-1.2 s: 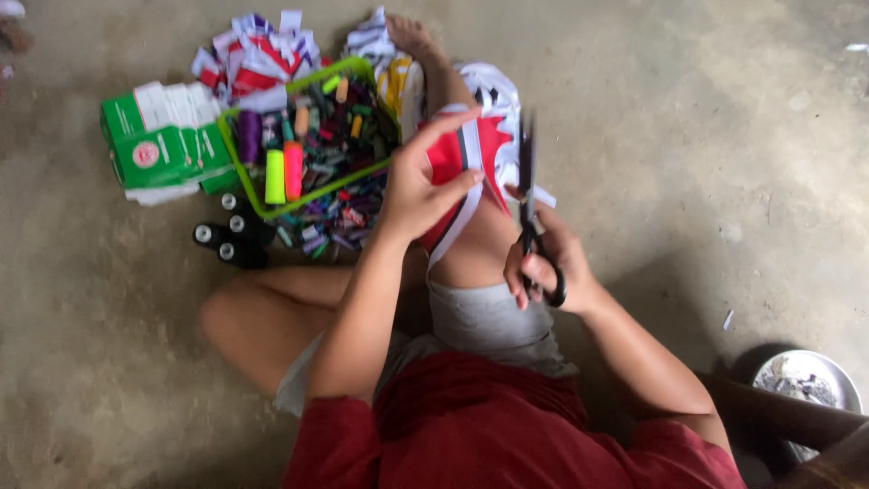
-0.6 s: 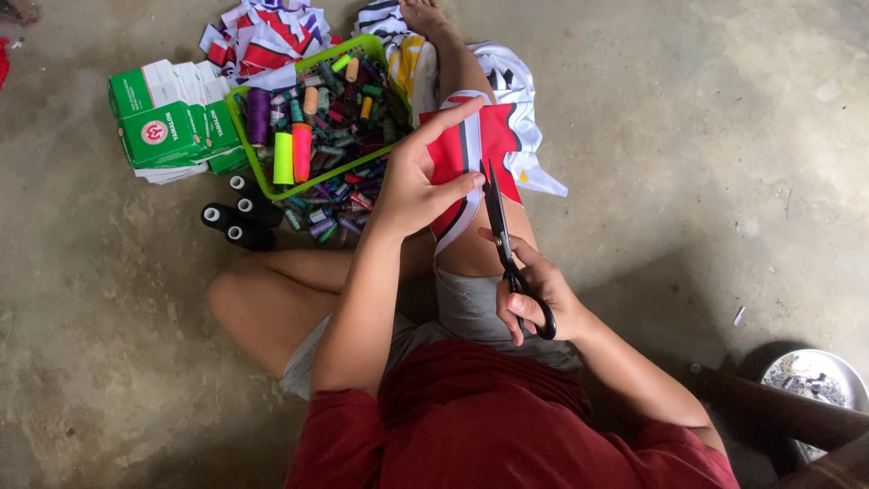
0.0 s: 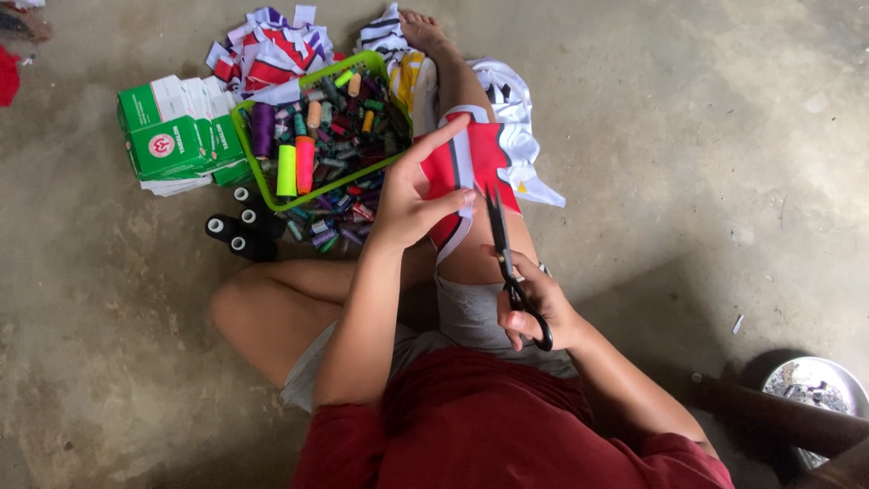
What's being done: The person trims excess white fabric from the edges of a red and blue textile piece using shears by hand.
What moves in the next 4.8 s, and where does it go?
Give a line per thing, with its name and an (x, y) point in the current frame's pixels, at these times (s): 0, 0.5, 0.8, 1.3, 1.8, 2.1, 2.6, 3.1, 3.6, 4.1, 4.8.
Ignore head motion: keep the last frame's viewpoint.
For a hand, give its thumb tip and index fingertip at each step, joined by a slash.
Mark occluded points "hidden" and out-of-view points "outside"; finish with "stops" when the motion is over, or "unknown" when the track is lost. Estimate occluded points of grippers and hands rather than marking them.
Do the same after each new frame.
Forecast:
black shears: (508, 266) (599, 166) (589, 122) (623, 168) (620, 217) (603, 218) (571, 225) (587, 187) (545, 225) (567, 211) (554, 231)
red fabric piece with white stripe: (464, 170) (475, 181) (473, 182) (470, 183) (471, 187) (464, 174) (462, 178) (464, 178) (465, 179) (465, 176) (479, 169)
left hand: (479, 196)/(466, 120) (493, 211)/(480, 150) (489, 217)/(479, 157) (481, 219)/(472, 161) (486, 217)/(474, 157) (478, 215)/(461, 154) (480, 216)/(465, 157) (475, 214)/(463, 157) (477, 211)/(464, 155) (479, 221)/(487, 193) (493, 178)/(489, 118)
right hand: (509, 321)/(488, 250) (600, 238)/(573, 140) (594, 168)/(562, 91) (575, 196)/(629, 110) (572, 248)/(632, 162) (560, 254)/(611, 172) (533, 256)/(570, 180) (576, 276)/(558, 151) (504, 261)/(556, 168) (527, 249)/(565, 167) (550, 284)/(536, 206)

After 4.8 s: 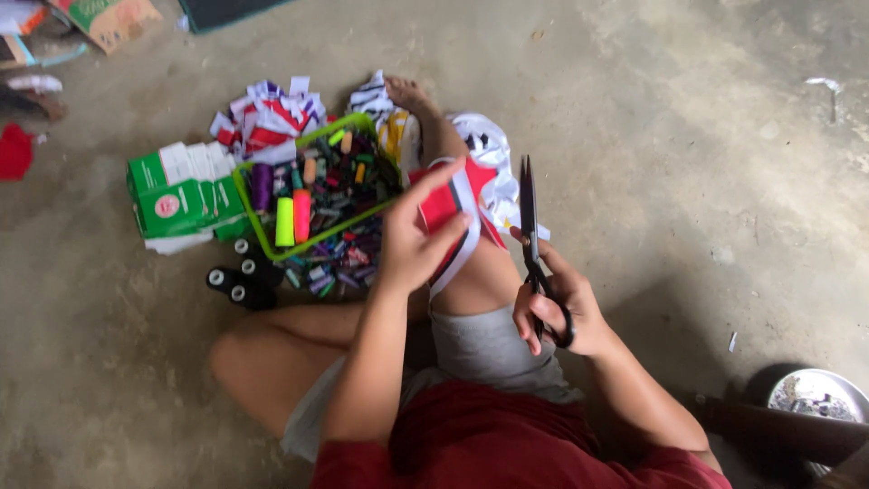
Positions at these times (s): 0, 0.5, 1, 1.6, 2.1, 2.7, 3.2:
black shears: (531, 254) (498, 289) (489, 282) (492, 294) stops
red fabric piece with white stripe: (459, 204) (453, 209) (456, 219) (457, 227) (459, 232) (459, 238) (460, 241)
left hand: (472, 211)/(463, 159) (466, 218)/(458, 159) (474, 241)/(460, 177) (479, 256)/(466, 190) (482, 263)/(471, 196) (482, 268)/(468, 200) (481, 271)/(462, 196)
right hand: (532, 302)/(514, 233) (513, 350)/(477, 274) (484, 349)/(475, 272) (481, 351)/(476, 273) (479, 350)/(476, 274) (476, 341)/(476, 278) (472, 343)/(474, 285)

